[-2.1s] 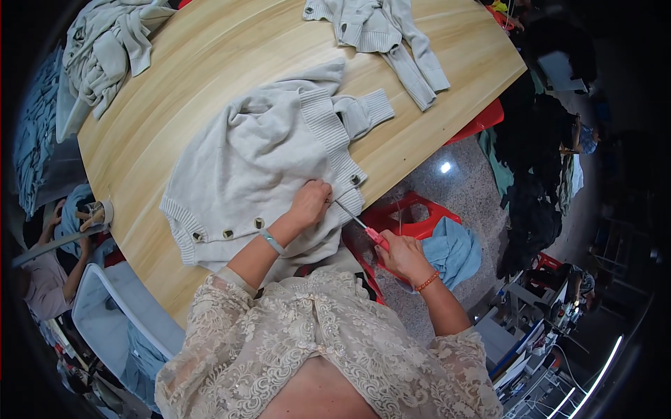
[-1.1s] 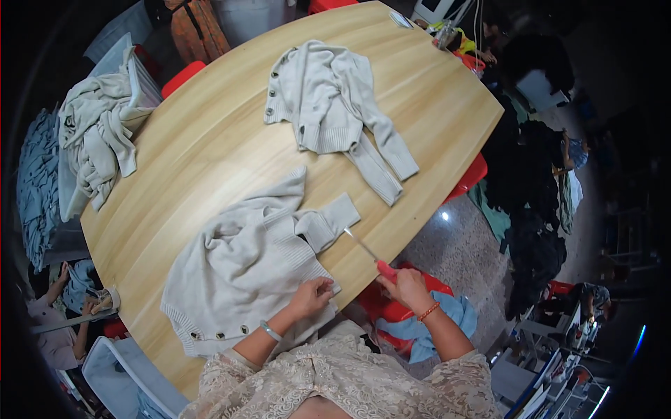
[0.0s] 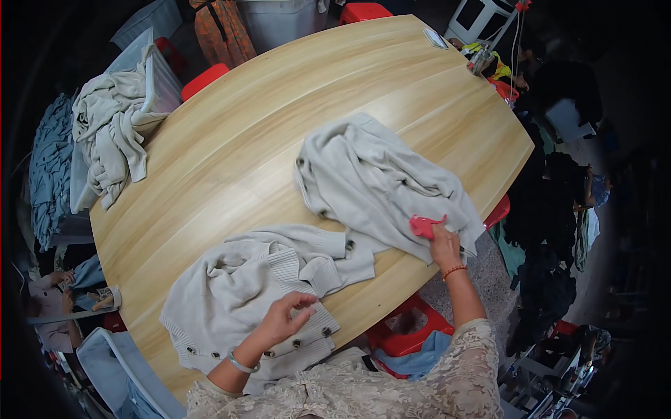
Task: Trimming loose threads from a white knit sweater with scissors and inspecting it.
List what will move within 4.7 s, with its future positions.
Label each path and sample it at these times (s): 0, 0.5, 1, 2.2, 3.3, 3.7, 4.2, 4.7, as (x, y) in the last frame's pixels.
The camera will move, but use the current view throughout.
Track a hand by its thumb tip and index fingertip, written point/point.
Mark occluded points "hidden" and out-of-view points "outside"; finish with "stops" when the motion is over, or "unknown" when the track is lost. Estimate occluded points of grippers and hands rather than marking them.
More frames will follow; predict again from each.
red-handled scissors: (421, 225) (424, 218) (458, 236) (246, 299) (293, 251) (362, 260) (341, 318) (313, 321)
white knit cardigan with dark buttons: (380, 186) (393, 197) (406, 212) (233, 265) (236, 285) (240, 283) (250, 281) (243, 282)
left hand: (312, 311)/(313, 299) (308, 196)/(325, 174) (337, 223)/(342, 209) (219, 328)/(217, 314) (188, 342)/(187, 339) (251, 337)/(241, 325) (312, 312)/(306, 284) (313, 310)/(306, 284)
right hand: (432, 235)/(428, 228) (420, 247)/(433, 227) (446, 252)/(453, 239) (262, 319)/(257, 300) (316, 269)/(319, 263) (370, 284)/(377, 276) (351, 334)/(354, 320) (325, 337)/(323, 320)

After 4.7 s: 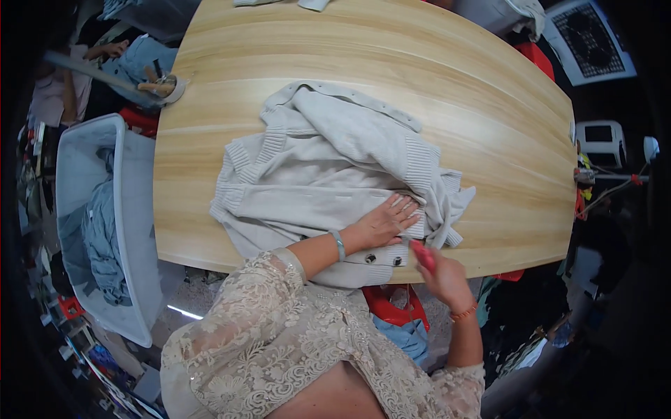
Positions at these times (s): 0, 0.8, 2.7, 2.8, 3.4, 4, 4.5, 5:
red-handled scissors: (419, 251) (312, 241) (360, 254) (353, 254) (397, 209) (354, 232) (334, 234) (328, 232)
white knit cardigan with dark buttons: (330, 168) (338, 165) (327, 190) (328, 190) (326, 191) (333, 188) stops
left hand: (401, 240)/(420, 216) (266, 209)/(268, 190) (261, 197)/(262, 193) (261, 197)/(262, 194) (227, 177)/(231, 179) (277, 201)/(275, 190) (279, 199)/(278, 195) (278, 201)/(277, 197)
right hand: (420, 270)/(428, 256) (329, 257)/(338, 247) (364, 269)/(370, 257) (358, 269)/(364, 258) (401, 227)/(403, 209) (367, 248)/(361, 229) (345, 249)/(342, 235) (338, 249)/(339, 237)

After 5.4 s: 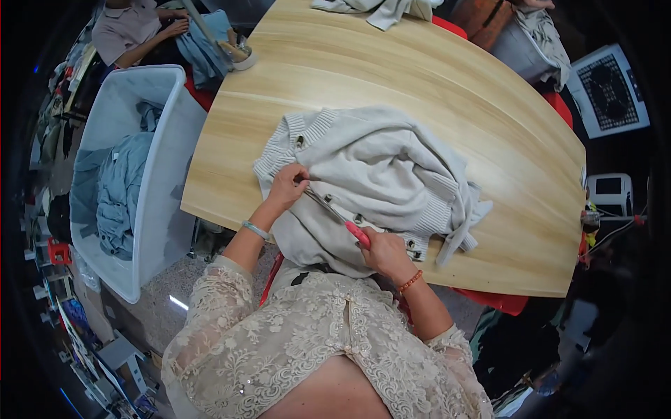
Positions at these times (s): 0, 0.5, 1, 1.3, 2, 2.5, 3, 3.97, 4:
red-handled scissors: (351, 227) (367, 248) (391, 261) (398, 275) (405, 280) (411, 290) (404, 292) (377, 356) (378, 357)
white knit cardigan with dark buttons: (367, 176) (370, 177) (371, 174) (371, 175) (371, 178) (373, 177) (380, 178) (401, 193) (401, 192)
left hand: (307, 183)/(305, 176) (326, 210)/(327, 200) (346, 227)/(349, 208) (363, 228)/(366, 213) (379, 244)/(381, 233) (390, 249)/(395, 243) (398, 248)/(403, 243) (395, 234)/(401, 230) (395, 234)/(402, 230)
right hand: (363, 243)/(366, 236) (379, 262)/(380, 253) (398, 276)/(398, 263) (404, 292)/(407, 280) (407, 295)/(409, 285) (410, 307)/(414, 301) (400, 308)/(406, 305) (380, 348)/(376, 350) (381, 350)/(375, 351)

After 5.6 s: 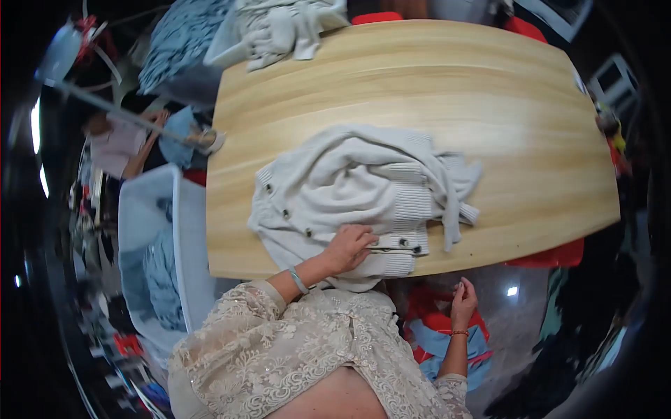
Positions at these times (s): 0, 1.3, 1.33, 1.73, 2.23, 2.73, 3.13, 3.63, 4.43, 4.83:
white knit cardigan with dark buttons: (351, 191) (325, 167) (326, 168) (352, 186) (351, 186) (343, 189) (338, 183) (341, 182) (347, 183) (337, 183)
left hand: (365, 251)/(374, 237) (258, 162)/(257, 155) (254, 162)/(253, 154) (277, 218)/(273, 202) (274, 223)/(275, 212) (282, 216)/(283, 210) (292, 216)/(292, 213) (276, 192)/(274, 183) (288, 205)/(292, 201) (285, 206)/(288, 201)
right hand: (460, 286)/(462, 280) (455, 110)/(441, 96) (456, 114)/(441, 101) (428, 197)/(441, 196) (424, 194)/(443, 183) (495, 213)/(499, 206) (299, 220)/(295, 199) (299, 224)/(300, 218) (296, 219)/(295, 200) (299, 213)/(298, 200)

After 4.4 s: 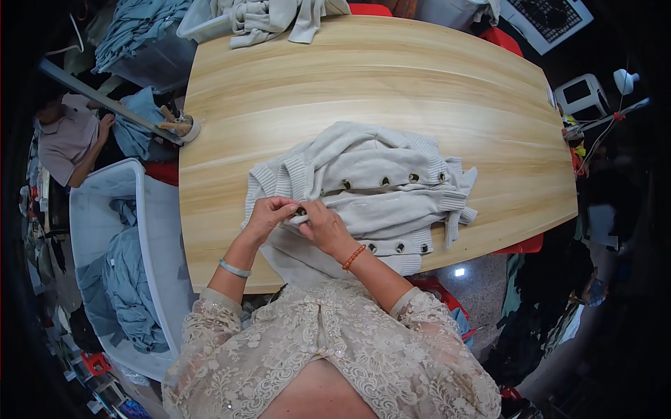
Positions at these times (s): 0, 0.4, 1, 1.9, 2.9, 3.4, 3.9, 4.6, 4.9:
white knit cardigan with dark buttons: (362, 186) (352, 186) (350, 178) (346, 175) (348, 182) (354, 181) (348, 173) (351, 186) (340, 182)
left hand: (294, 210)/(296, 204) (292, 212)/(294, 205) (281, 195)/(281, 184) (336, 193)/(335, 192) (301, 206)/(304, 202) (360, 201)/(357, 198) (360, 195)/(354, 189) (355, 213)/(357, 209) (329, 214)/(333, 212)
right hand: (304, 225)/(303, 204) (307, 219)/(304, 204) (322, 214)/(322, 210) (337, 204)/(335, 187) (349, 215)/(349, 211) (361, 221)/(358, 214) (361, 215)/(359, 209) (367, 220)/(361, 210) (346, 222)/(340, 216)

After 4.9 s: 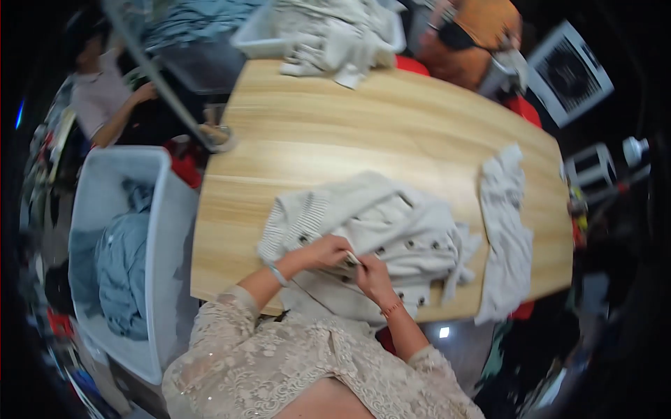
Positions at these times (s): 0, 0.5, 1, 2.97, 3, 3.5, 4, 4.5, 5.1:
white knit cardigan with dark buttons: (362, 228) (381, 235) (388, 231) (380, 232) (381, 232) (383, 233) (381, 235) (388, 235) (385, 230)
left hand: (345, 255)/(349, 254) (365, 257)/(371, 254) (370, 257)/(365, 257) (379, 248)/(387, 244) (379, 247)/(386, 242) (386, 263)/(384, 263) (374, 264)/(379, 263) (385, 264)/(384, 255) (403, 258)/(401, 256)
right hand: (359, 265)/(355, 259) (362, 276)/(364, 273) (365, 270)/(373, 259) (381, 275)/(383, 269) (381, 275)/(384, 269) (379, 276)/(391, 262) (385, 277)/(384, 268) (398, 290)/(401, 290) (408, 281)/(411, 276)

